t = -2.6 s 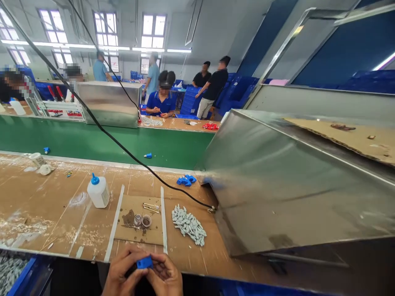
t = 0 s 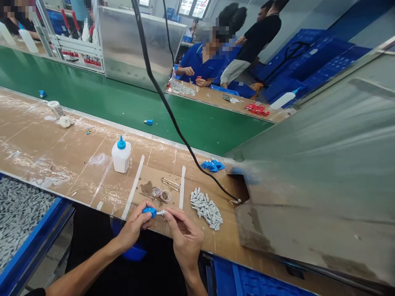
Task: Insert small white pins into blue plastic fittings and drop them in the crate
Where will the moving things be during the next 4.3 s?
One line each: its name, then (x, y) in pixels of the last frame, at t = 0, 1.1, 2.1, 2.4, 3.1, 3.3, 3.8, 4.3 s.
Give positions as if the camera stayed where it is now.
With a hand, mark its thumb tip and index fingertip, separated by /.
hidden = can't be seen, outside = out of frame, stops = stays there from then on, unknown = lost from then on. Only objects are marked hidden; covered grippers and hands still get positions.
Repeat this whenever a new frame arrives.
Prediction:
white squeeze bottle with blue nozzle: (122, 155) (122, 155) (122, 155) (121, 154) (144, 171) (145, 179) stops
blue plastic fitting: (149, 212) (162, 229) (213, 132) stops
small white pin: (161, 213) (170, 232) hidden hidden hidden hidden hidden hidden
left hand: (152, 211)/(154, 212) (154, 235)/(158, 212) (127, 210)/(128, 213) (120, 166)/(112, 156) (135, 177)/(137, 158) (133, 182)/(139, 164) (133, 179)/(143, 165) (131, 176)/(143, 164)
right hand: (167, 214)/(164, 210) (179, 236)/(176, 234) (240, 182)/(239, 177) (234, 231)/(232, 225) (226, 228)/(222, 221) stops

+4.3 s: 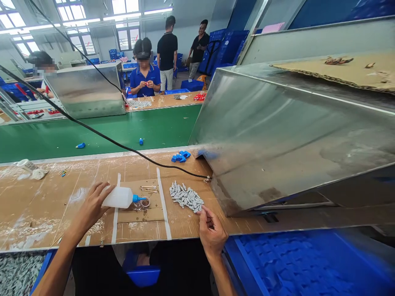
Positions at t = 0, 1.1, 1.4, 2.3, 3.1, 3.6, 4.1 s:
white squeeze bottle with blue nozzle: (120, 197) (120, 198) (121, 197) (98, 188) stops
left hand: (109, 201)/(115, 186) (110, 202)/(116, 186) (116, 205)/(116, 186) (108, 194)/(100, 184) (146, 248)/(144, 256) unknown

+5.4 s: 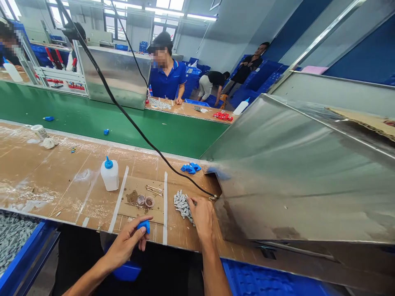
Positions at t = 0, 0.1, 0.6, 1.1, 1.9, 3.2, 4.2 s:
blue plastic fitting: (144, 227) (144, 228) (143, 226) (139, 229) (131, 223) (132, 218) (138, 228)
small white pin: hidden hidden (193, 199) (165, 210) (142, 201) (146, 219) (144, 239)
left hand: (146, 226)/(152, 218) (144, 224)/(152, 219) (143, 227)/(146, 221) (146, 236)/(148, 227) (138, 230)/(142, 221) (138, 224)/(141, 225) (138, 241)/(142, 235)
right hand: (190, 198)/(189, 201) (190, 198)/(188, 199) (194, 199)/(194, 197) (168, 211)/(166, 208) (144, 200)/(143, 200) (148, 220)/(148, 218) (147, 244)/(144, 241)

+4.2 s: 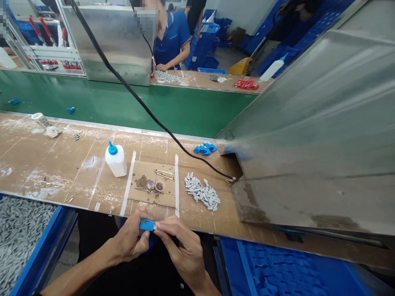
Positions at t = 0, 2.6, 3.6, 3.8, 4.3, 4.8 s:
blue plastic fitting: (147, 224) (167, 119) stops
blue plastic fitting: hidden (183, 218) (138, 206) (135, 207) stops
small white pin: hidden hidden (180, 184) (165, 185) (160, 182) (149, 187)
left hand: (149, 227)/(153, 222) (170, 230)/(175, 208) (136, 201)/(144, 207) (134, 201)/(141, 208) (133, 204)/(138, 209) (135, 205)/(139, 210)
right hand: (158, 231)/(155, 229) (189, 237)/(178, 227) (179, 185)/(180, 184) (165, 183)/(167, 183) (162, 182)/(163, 177) (153, 186)/(148, 184)

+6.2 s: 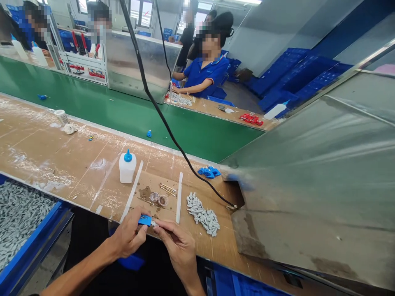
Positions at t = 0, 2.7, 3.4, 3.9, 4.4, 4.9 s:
blue plastic fitting: (145, 220) (138, 131) stops
blue plastic fitting: hidden (283, 286) (158, 225) (153, 221) (152, 220) (140, 213)
small white pin: hidden hidden hidden hidden (200, 206) (181, 201)
left hand: (146, 225)/(151, 221) (170, 241)/(175, 241) (161, 232)/(158, 219) (156, 228)/(157, 214) (147, 218)/(151, 221) (142, 215)/(146, 211)
right hand: (155, 228)/(153, 224) (262, 278)/(281, 269) (203, 201)/(197, 199) (199, 203)/(197, 202) (203, 206)/(199, 203) (182, 200)/(181, 195)

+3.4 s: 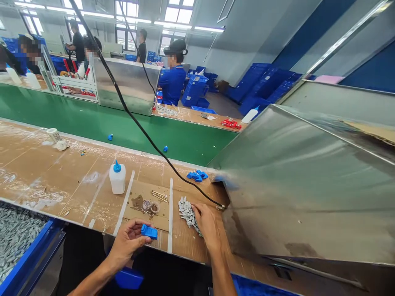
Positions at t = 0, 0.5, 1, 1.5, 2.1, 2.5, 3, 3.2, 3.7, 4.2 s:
blue plastic fitting: (149, 232) (144, 228) (143, 228) (133, 223) (133, 219) (129, 220) (131, 219) (135, 219) (137, 220) (133, 234)
small white pin: hidden hidden (189, 210) (170, 207) (167, 201) (148, 205) (151, 205) (152, 212) (145, 218) (140, 235)
left hand: (152, 238)/(149, 226) (147, 235)/(148, 222) (138, 226)/(143, 229) (134, 224)/(138, 220) (136, 222)/(139, 218) (131, 219)/(135, 221) (132, 218)/(136, 221) (136, 219)/(140, 219) (139, 222)/(142, 222) (133, 239)/(138, 230)
right hand: (193, 205)/(189, 204) (189, 208)/(188, 207) (190, 209)/(188, 207) (171, 205)/(171, 200) (166, 205)/(168, 200) (150, 204)/(147, 201) (153, 205)/(151, 202) (155, 211)/(154, 208) (148, 219)/(145, 215) (142, 239)/(139, 235)

